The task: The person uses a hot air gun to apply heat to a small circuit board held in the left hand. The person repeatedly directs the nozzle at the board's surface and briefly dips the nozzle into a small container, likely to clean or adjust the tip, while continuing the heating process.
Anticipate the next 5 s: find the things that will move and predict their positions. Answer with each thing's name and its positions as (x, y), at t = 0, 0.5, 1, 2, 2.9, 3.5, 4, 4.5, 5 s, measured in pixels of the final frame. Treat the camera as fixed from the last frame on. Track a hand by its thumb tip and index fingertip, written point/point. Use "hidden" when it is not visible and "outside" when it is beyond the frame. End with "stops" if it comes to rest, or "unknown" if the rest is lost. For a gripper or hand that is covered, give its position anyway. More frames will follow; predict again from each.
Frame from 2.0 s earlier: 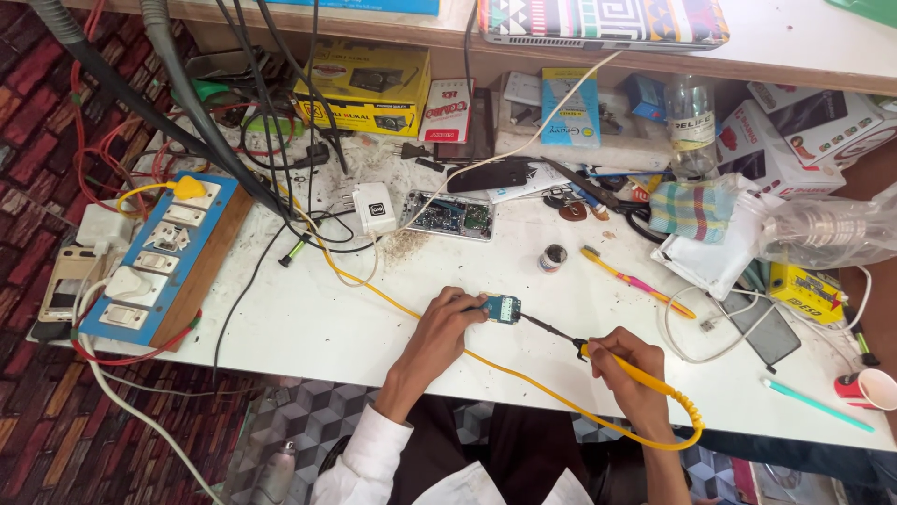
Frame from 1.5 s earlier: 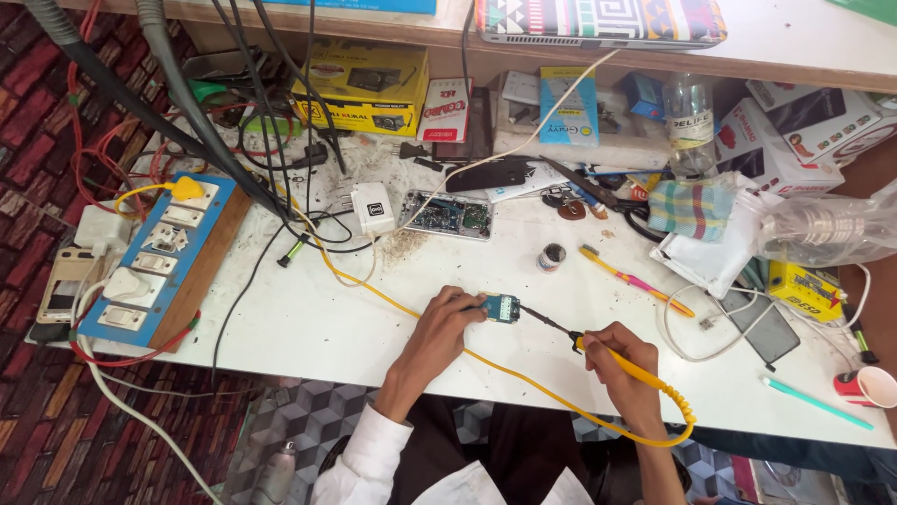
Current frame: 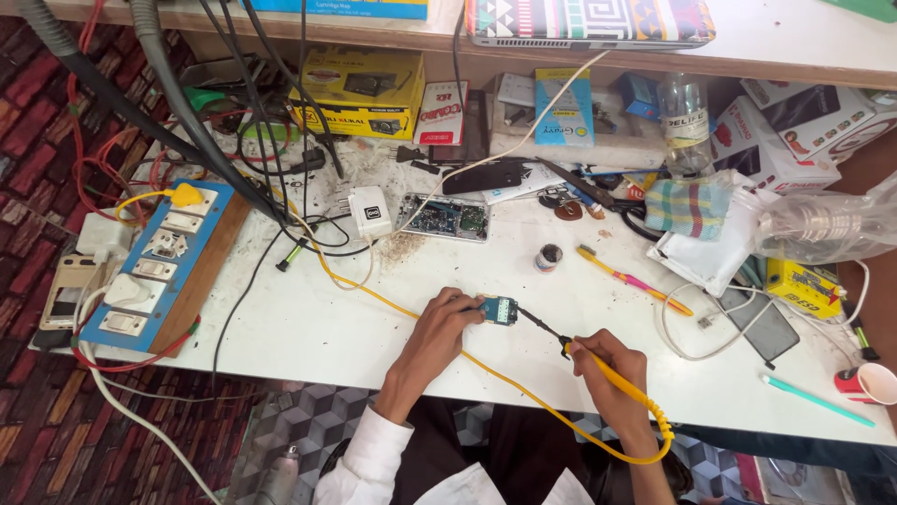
yellow-handled soldering iron: (583, 355) (583, 355) (580, 361) (585, 375) (592, 366) (580, 374) (599, 364) stops
right hand: (577, 347)/(574, 349) (579, 350)/(576, 353) (576, 356)/(575, 361) (584, 365)/(584, 367) (592, 356)/(585, 370) (569, 373)/(573, 365) (600, 353)/(595, 367) stops

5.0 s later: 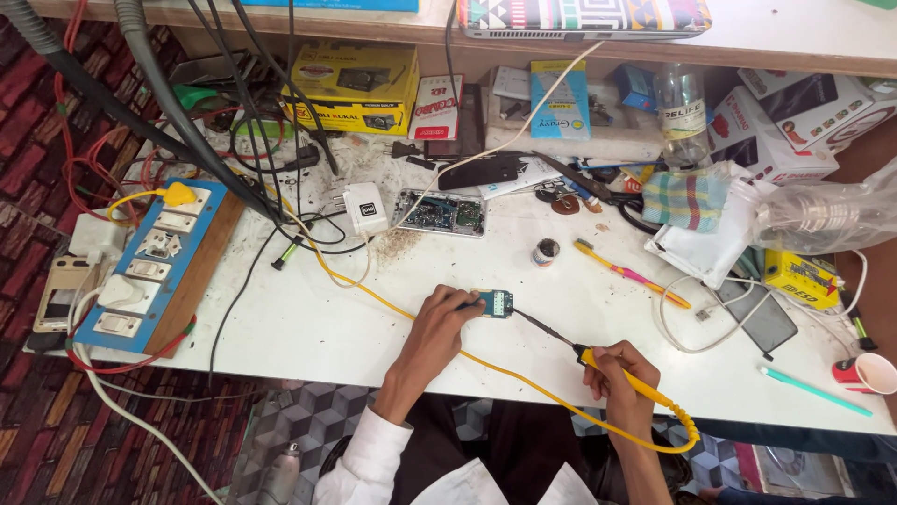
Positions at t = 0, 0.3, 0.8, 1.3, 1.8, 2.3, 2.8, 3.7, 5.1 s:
yellow-handled soldering iron: (597, 362) (597, 360) (594, 359) (601, 355) (599, 352) (600, 349) stops
right hand: (599, 350)/(592, 362) (597, 347)/(592, 361) (591, 358)/(586, 356) (601, 342)/(599, 360) (596, 349)/(592, 352) (598, 341)/(594, 349) (600, 337)/(603, 355) (601, 338)/(605, 355) (605, 329)/(605, 354)

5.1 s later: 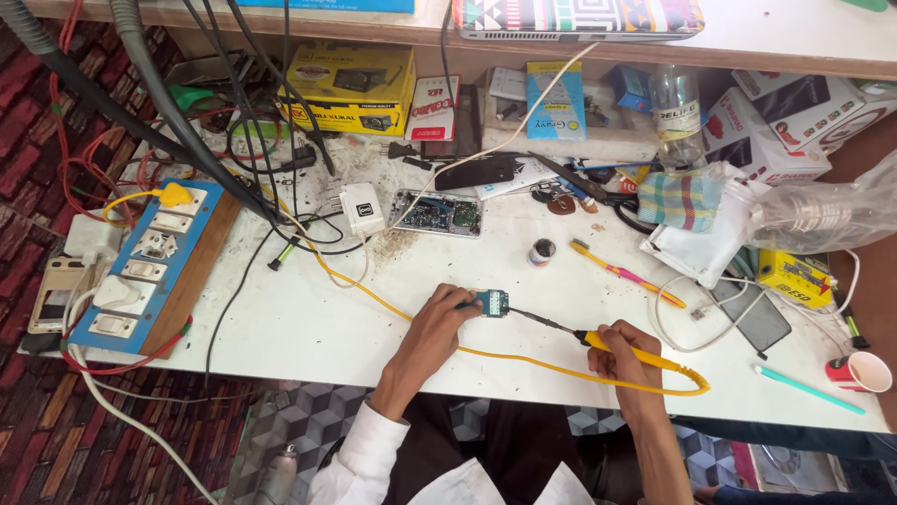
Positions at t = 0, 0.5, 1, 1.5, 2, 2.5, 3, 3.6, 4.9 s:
yellow-handled soldering iron: (600, 342) (600, 349) (599, 355) (597, 354) (590, 356) (589, 353) (589, 352) (590, 350) (577, 370)
right hand: (602, 328)/(602, 353) (602, 338)/(600, 354) (601, 343)/(599, 359) (601, 344)/(597, 359) (587, 350)/(586, 360) (587, 348)/(585, 359) (585, 346)/(583, 358) (588, 340)/(588, 359) (570, 365)/(572, 361)

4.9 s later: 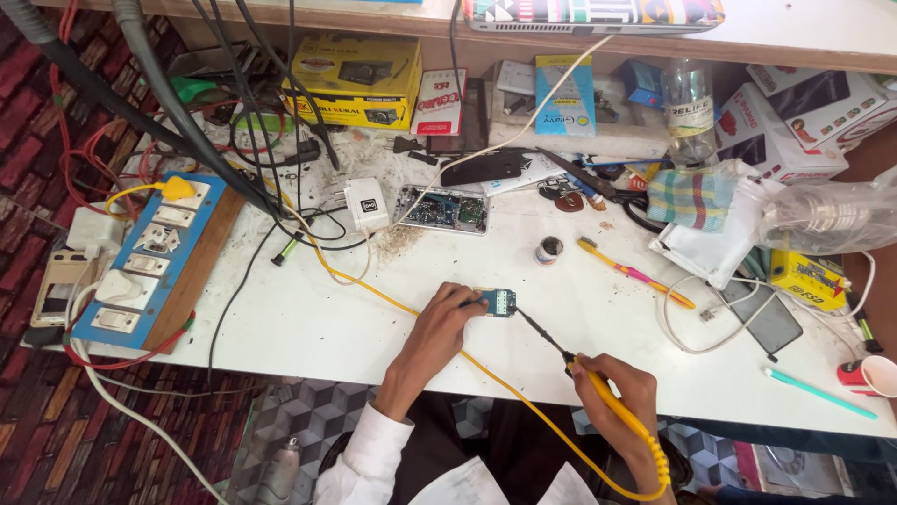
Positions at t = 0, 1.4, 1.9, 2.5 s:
yellow-handled soldering iron: (583, 372) (563, 386) stops
right hand: (576, 366)/(579, 362) (557, 377)/(561, 375) stops

